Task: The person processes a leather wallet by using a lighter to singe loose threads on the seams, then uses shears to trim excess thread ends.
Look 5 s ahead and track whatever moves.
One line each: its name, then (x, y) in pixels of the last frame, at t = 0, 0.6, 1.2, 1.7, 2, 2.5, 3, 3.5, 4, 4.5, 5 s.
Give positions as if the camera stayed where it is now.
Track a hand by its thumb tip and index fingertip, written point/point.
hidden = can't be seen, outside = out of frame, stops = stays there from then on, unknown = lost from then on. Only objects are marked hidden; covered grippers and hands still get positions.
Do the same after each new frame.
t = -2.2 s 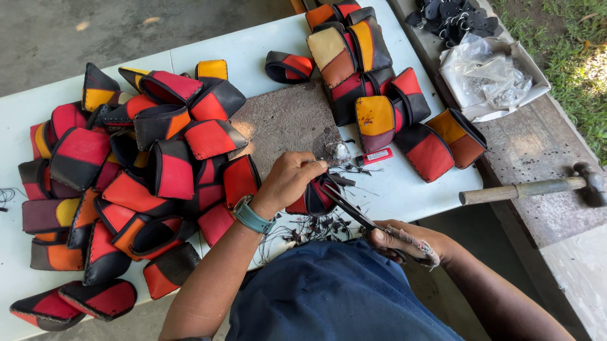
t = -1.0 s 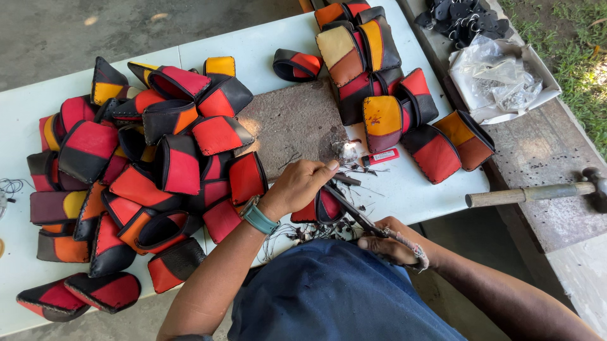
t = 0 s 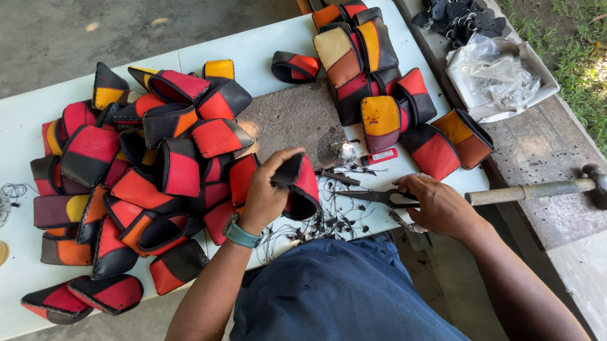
red and black leather wallet: (299, 186) (295, 181) (331, 209) (329, 200) (334, 193) (330, 190) (329, 188) (326, 184) (324, 183) stops
left hand: (297, 176)/(304, 147) (295, 166)/(294, 152) (312, 210)/(316, 157) (326, 213)/(326, 179) (334, 193)/(332, 168) (330, 182)/(329, 167) (332, 173)/(329, 167) (331, 166)/(334, 162) (326, 162)/(335, 162) (326, 164)/(331, 155) (322, 166)/(323, 155)
right hand: (409, 209)/(402, 187) (359, 220)/(363, 201) (358, 217)/(346, 207) (334, 235)/(347, 180) (324, 221)/(343, 180) (320, 217)/(344, 175) (316, 214)/(342, 175) (309, 204)/(334, 169) (302, 207)/(313, 186) (299, 206)/(310, 182) (297, 209)/(309, 184)

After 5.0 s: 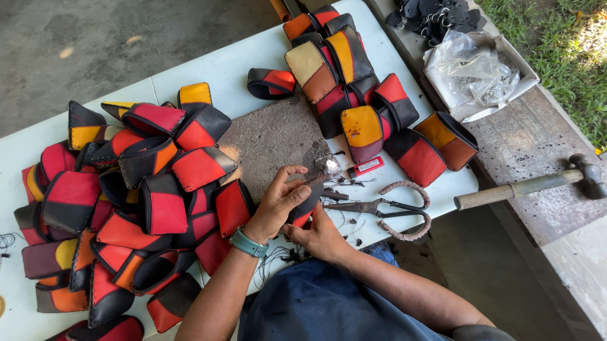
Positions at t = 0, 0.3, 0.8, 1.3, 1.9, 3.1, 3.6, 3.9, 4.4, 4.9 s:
red and black leather wallet: (306, 201) (310, 195) (309, 196) (308, 190) (299, 201) (307, 188) stops
left hand: (305, 187)/(307, 172) (304, 180)/(304, 171) (304, 176)/(308, 170) (302, 171)/(304, 161) (314, 133)/(329, 132) (322, 130)/(339, 140) (319, 128)/(339, 139) (313, 126)/(336, 136) (299, 129)/(328, 136) (299, 128)/(329, 134)
right hand: (286, 229)/(298, 200) (288, 222)/(302, 187) (290, 220)/(304, 185) (284, 212)/(301, 179) (287, 224)/(302, 187) (291, 208)/(305, 179) stops

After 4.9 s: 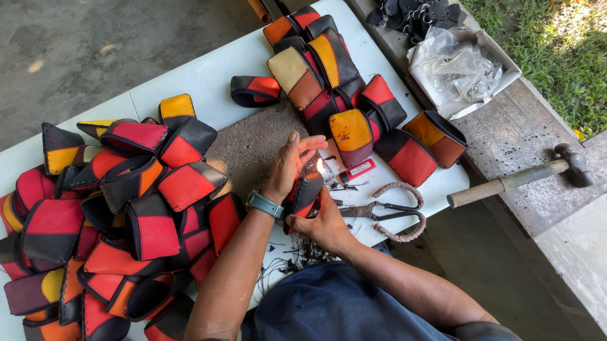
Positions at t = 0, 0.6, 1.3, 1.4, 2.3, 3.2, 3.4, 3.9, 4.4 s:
left hand: (291, 134)/(322, 137) (291, 135)/(321, 138) (314, 222)/(300, 186) (308, 217)/(294, 189) (314, 217)/(307, 187) (319, 207)/(316, 183) stops
right hand: (288, 220)/(301, 189) (288, 221)/(299, 191) (294, 236)/(292, 206) (300, 237)/(297, 199) (321, 209)/(311, 187) (325, 201)/(316, 185) stops

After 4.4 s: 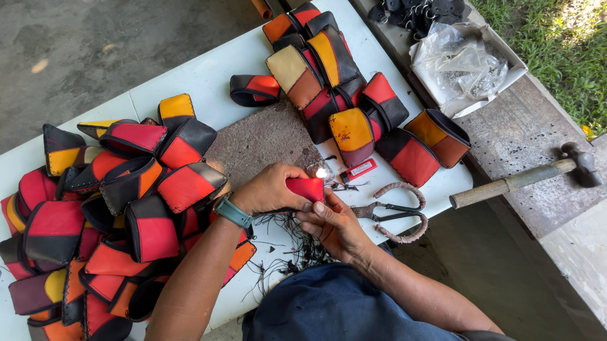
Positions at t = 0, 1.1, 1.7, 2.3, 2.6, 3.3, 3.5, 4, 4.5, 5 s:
red and black leather wallet: (305, 189) (287, 224) (281, 216) (278, 224) (289, 224) (307, 206) stops
left hand: (314, 210)/(310, 189) (302, 209)/(295, 208) (267, 241)/(264, 186) (265, 245)/(266, 200) (280, 244)/(282, 205) (308, 196)/(309, 186) stops
right hand: (319, 203)/(311, 187) (295, 248)/(299, 203) (301, 246)/(302, 199) (304, 232)/(310, 196) (289, 252)/(298, 208) (306, 219)/(310, 195) stops

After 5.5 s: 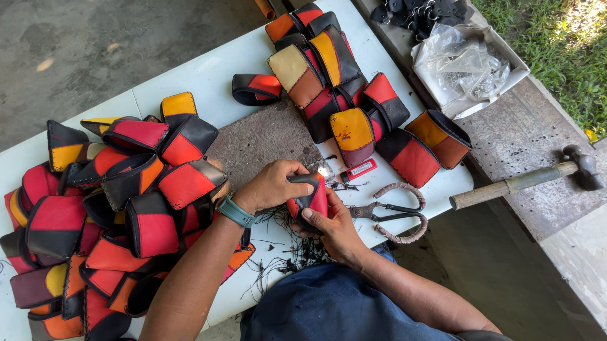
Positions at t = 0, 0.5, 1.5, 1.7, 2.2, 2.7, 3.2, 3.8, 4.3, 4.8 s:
red and black leather wallet: (308, 198) (309, 200) (292, 231) (291, 228) (298, 222) (299, 221) (298, 225) (300, 221) (303, 218) (303, 216)
left hand: (309, 190)/(307, 181) (309, 192)/(308, 180) (299, 207)/(298, 208) (297, 200)/(300, 208) (291, 194)/(302, 188) (303, 240)/(299, 194) (304, 245)/(298, 180) (295, 241)/(290, 193) (299, 239)/(298, 191) (304, 239)/(301, 175)
right hand: (306, 212)/(308, 189) (307, 212)/(310, 189) (296, 243)/(298, 211) (295, 244)/(297, 212) (299, 240)/(301, 211) (296, 257)/(305, 195) (308, 246)/(308, 195) (313, 240)/(308, 193) (305, 237)/(307, 195) (306, 236)/(307, 196)

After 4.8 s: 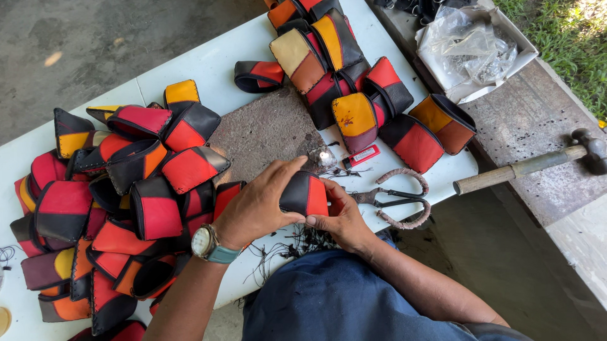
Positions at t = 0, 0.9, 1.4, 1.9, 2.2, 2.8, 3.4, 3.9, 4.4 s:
red and black leather wallet: (303, 194) (282, 213) (238, 147) (222, 135) stops
red and black leather wallet: (259, 76) (259, 76) (259, 76) (259, 76) (264, 73) (253, 120) (326, 234) (319, 253) (325, 263)
left hand: (305, 222)/(303, 157) (290, 226)/(286, 183) (247, 149)/(238, 127) (231, 114)/(223, 85) (270, 63)/(259, 53) (238, 119)/(233, 110) (323, 254)/(313, 218) (324, 265)/(313, 228) (316, 240)/(326, 236)
right hand: (308, 220)/(310, 181) (301, 229)/(299, 185) (300, 226)/(300, 184) (305, 225)/(303, 185) (309, 226)/(307, 184) (310, 239)/(317, 191) (344, 241)/(346, 213) (339, 242)/(333, 229) (340, 244)/(337, 245)

